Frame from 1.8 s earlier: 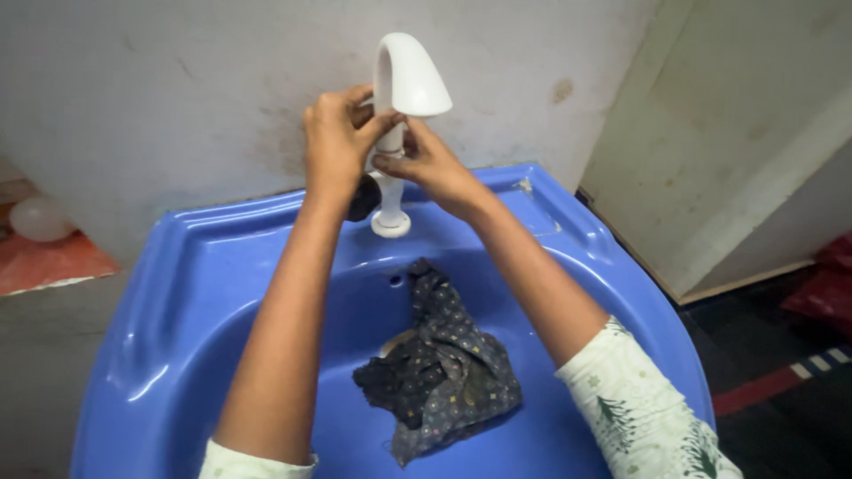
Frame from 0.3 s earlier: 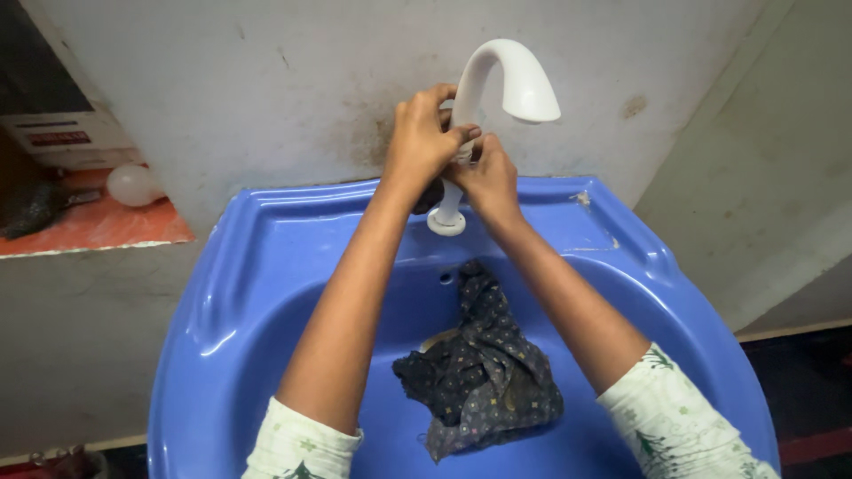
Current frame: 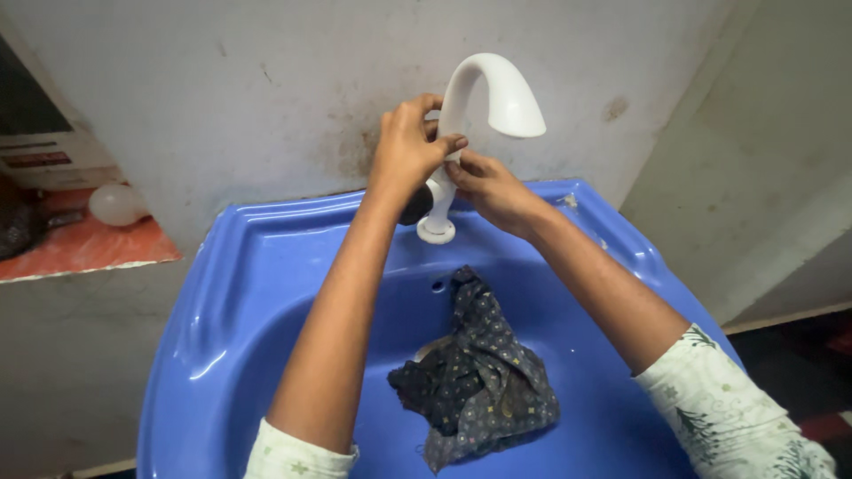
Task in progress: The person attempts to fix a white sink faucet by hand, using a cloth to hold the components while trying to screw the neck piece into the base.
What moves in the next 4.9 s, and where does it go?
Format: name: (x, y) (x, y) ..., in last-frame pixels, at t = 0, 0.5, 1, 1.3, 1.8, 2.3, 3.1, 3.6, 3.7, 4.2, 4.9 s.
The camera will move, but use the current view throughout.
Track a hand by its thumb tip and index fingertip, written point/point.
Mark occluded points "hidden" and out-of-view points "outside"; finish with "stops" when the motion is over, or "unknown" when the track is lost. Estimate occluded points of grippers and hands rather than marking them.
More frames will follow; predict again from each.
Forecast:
white curved faucet: (454, 109) (445, 104) (451, 105) (449, 105) (451, 104) (447, 105) (448, 107) (456, 106) (456, 106) (447, 113) (489, 52)
black faucet knob: (417, 205) hidden hidden hidden hidden hidden hidden hidden hidden (400, 183) (394, 178)
left hand: (458, 141)/(447, 104) (454, 136)/(441, 103) (459, 135)/(446, 104) (460, 133)/(446, 101) (461, 135)/(448, 103) (458, 133)/(444, 103) (457, 137)/(444, 109) (466, 136)/(454, 114) (465, 135)/(451, 113) (396, 209)/(400, 157) (527, 94)/(483, 7)
right hand: (449, 164)/(433, 164) (433, 173)/(448, 163) (436, 171)/(438, 163) (431, 171)/(436, 158) (446, 166)/(440, 165) (438, 166)/(430, 161) (444, 175)/(433, 156) (435, 156)/(442, 153) (433, 157)/(441, 153) (417, 169)/(427, 167) (421, 171)/(431, 154)

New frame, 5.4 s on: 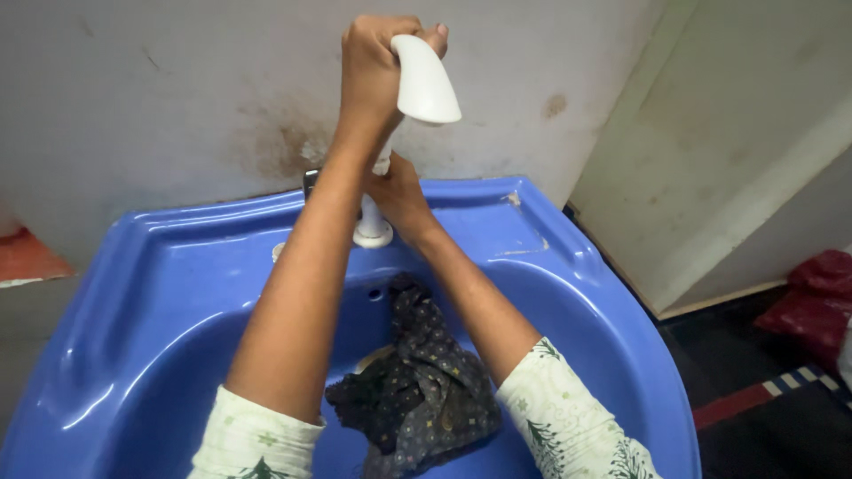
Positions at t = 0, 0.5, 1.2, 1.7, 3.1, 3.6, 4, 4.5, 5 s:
white curved faucet: (415, 87) (393, 99) (396, 107) (401, 107) (383, 142) stops
black faucet knob: (311, 185) (311, 185) (311, 185) (311, 185) (325, 195) (336, 199) stops
dark patterned cloth: (418, 389) (418, 389) (418, 389) (418, 389) (418, 389) (420, 405) (425, 408) (444, 437) (444, 437)
small white faucet nozzle cap: (278, 253) (278, 253) (278, 253) (278, 253) (278, 253) (278, 253) (305, 260) (376, 227) (444, 183)
left hand: (447, 25)/(410, 72) (427, 26)/(394, 70) (424, 26)/(396, 72) (433, 33)/(391, 73) (351, 216)/(329, 150) (321, 244)/(301, 175) (305, 273)/(299, 243) (373, 223)/(361, 189) (349, 180)/(345, 156)
right hand: (354, 169)/(356, 161) (356, 172)/(351, 158) (368, 160)/(381, 153) (350, 167)/(362, 147) (388, 252)/(396, 223) (409, 375)/(400, 311) (403, 344)/(409, 325) (416, 234)/(420, 208) (408, 153)/(408, 143)

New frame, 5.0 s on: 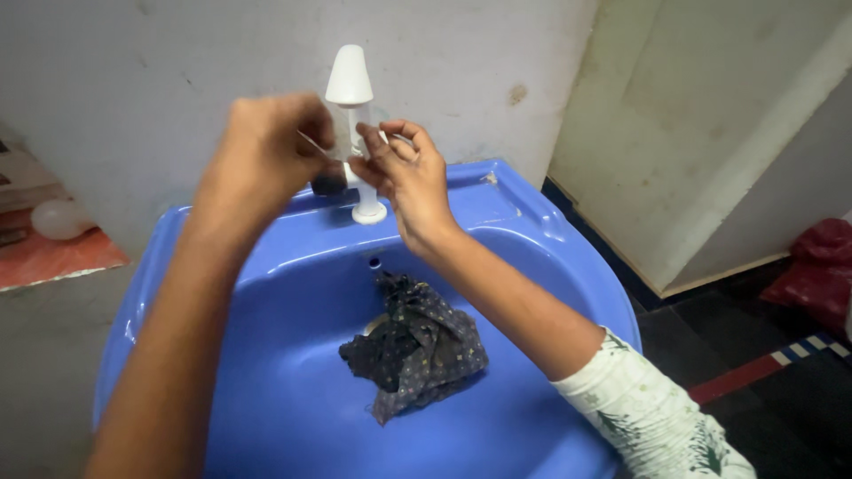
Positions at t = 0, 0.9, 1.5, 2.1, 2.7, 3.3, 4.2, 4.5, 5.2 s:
white curved faucet: (354, 116) (354, 116) (354, 116) (354, 116) (354, 116) (366, 99) (387, 99) stops
dark patterned cloth: (417, 349) (417, 349) (406, 357) (388, 302) (395, 260) (401, 268) (399, 256) stops
small white faucet nozzle cap: (395, 149) (371, 259) (427, 212) stops
left hand: (329, 158)/(324, 138) (317, 221)/(318, 203) (332, 231)/(334, 231) (389, 231)/(393, 214) (354, 149)/(329, 133) (333, 89)/(380, 60) (366, 86)/(406, 57) (372, 107)/(414, 62) (363, 103)/(407, 68)
right hand: (378, 134)/(381, 128) (379, 274)/(364, 260) (382, 302)/(399, 279) (425, 182)/(412, 186) (427, 168)/(397, 173) (365, 120)/(384, 107) (414, 107)/(400, 94) (407, 128)/(391, 128) (419, 120)/(399, 151)

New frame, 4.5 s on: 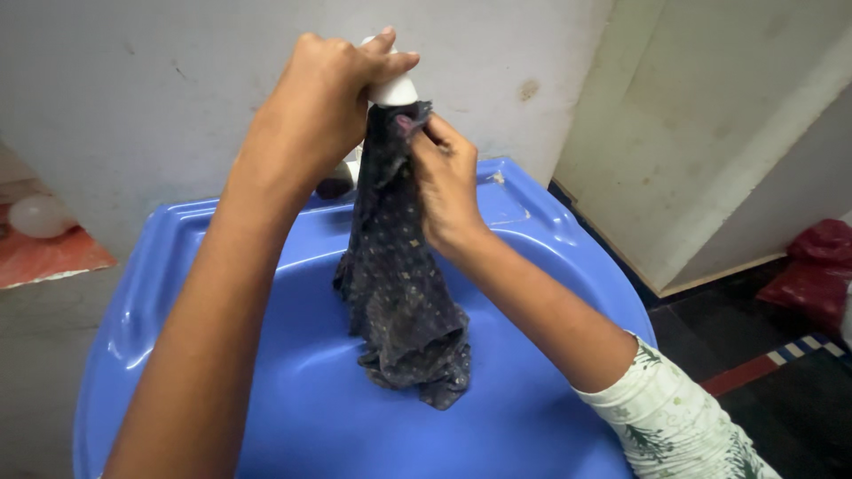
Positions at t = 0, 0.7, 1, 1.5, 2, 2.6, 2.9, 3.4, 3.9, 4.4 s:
white curved faucet: (394, 92) (389, 91) (379, 83) (354, 120) (351, 115) (350, 113) (355, 108) stops
dark patterned cloth: (401, 263) (405, 259) (407, 269) (415, 343) (420, 345) (417, 342) (414, 338) (411, 289) (439, 270) (439, 269)
left hand: (367, 96)/(413, 47) (358, 91)/(406, 53) (356, 92)/(391, 24) (356, 173)/(339, 126) (369, 160)/(338, 149) (359, 200)/(339, 156) (331, 205)/(317, 173) (336, 202)/(321, 175) (335, 199)/(322, 167) (342, 185)/(335, 199)
right hand: (404, 120)/(388, 120) (418, 110)/(395, 144) (411, 136)/(412, 166) (423, 291)/(422, 291) (426, 295)/(420, 288) (417, 285)/(413, 279) (405, 266)/(407, 263) (423, 190)/(420, 198) (534, 136)/(503, 141) (500, 144)/(487, 146)

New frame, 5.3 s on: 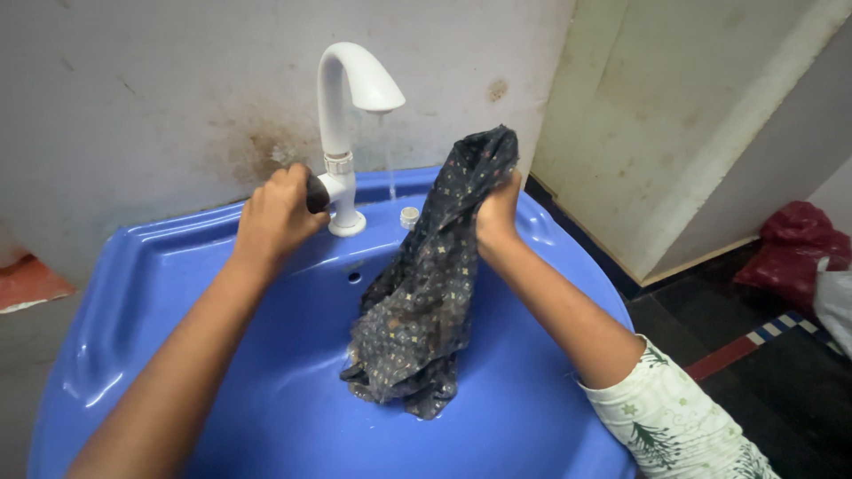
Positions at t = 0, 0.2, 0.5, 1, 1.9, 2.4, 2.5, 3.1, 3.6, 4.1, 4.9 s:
dark patterned cloth: (426, 282) (424, 282) (419, 276) (435, 261) (404, 261) (409, 256) (403, 256) (399, 253) (401, 253) (397, 256) (398, 298)
right hand: (488, 155)/(469, 161) (477, 156)/(478, 143) (456, 167)/(505, 132) (486, 146)/(519, 110) (396, 114)/(396, 89) (416, 136)/(446, 73) (402, 134)/(418, 75) (402, 115)/(386, 101) (404, 117)/(391, 102) (389, 119)/(388, 88) (386, 200)/(377, 187)

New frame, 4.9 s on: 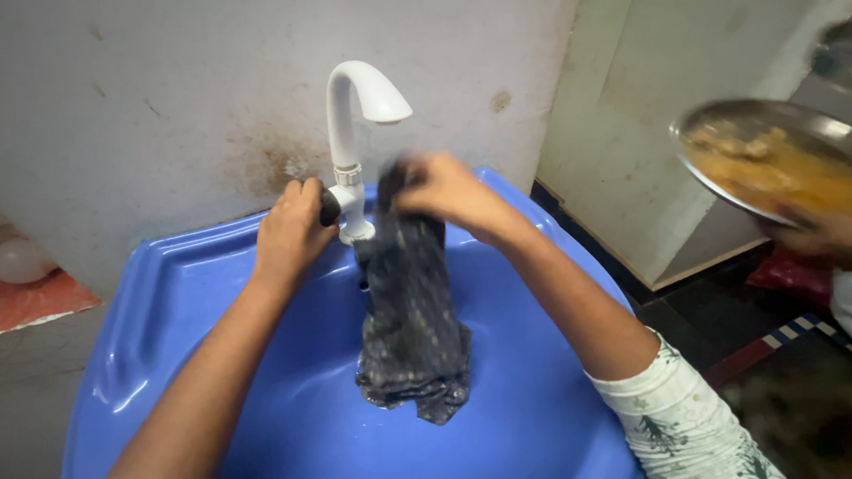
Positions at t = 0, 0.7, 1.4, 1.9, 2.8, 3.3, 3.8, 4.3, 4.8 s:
white curved faucet: (341, 134) (341, 134) (341, 134) (364, 135) (365, 161) (364, 171) stops
dark patterned cloth: (411, 303) (432, 360) stops
small white faucet nozzle cap: (418, 226) (418, 226) (418, 150) (398, 130) (405, 129) stops
left hand: (334, 223)/(317, 196) (335, 224)/(318, 194) (358, 210)/(299, 128) (350, 118)/(414, 76) (346, 127)/(425, 69) (354, 131)/(426, 78) stops
right hand: (398, 208)/(389, 195) (451, 241)/(442, 238) (416, 172)/(429, 142) (402, 146)/(411, 117) (400, 141)/(416, 113) (407, 142)/(416, 120) (402, 145)/(412, 123) (405, 141)/(418, 129) (412, 142)/(415, 124)

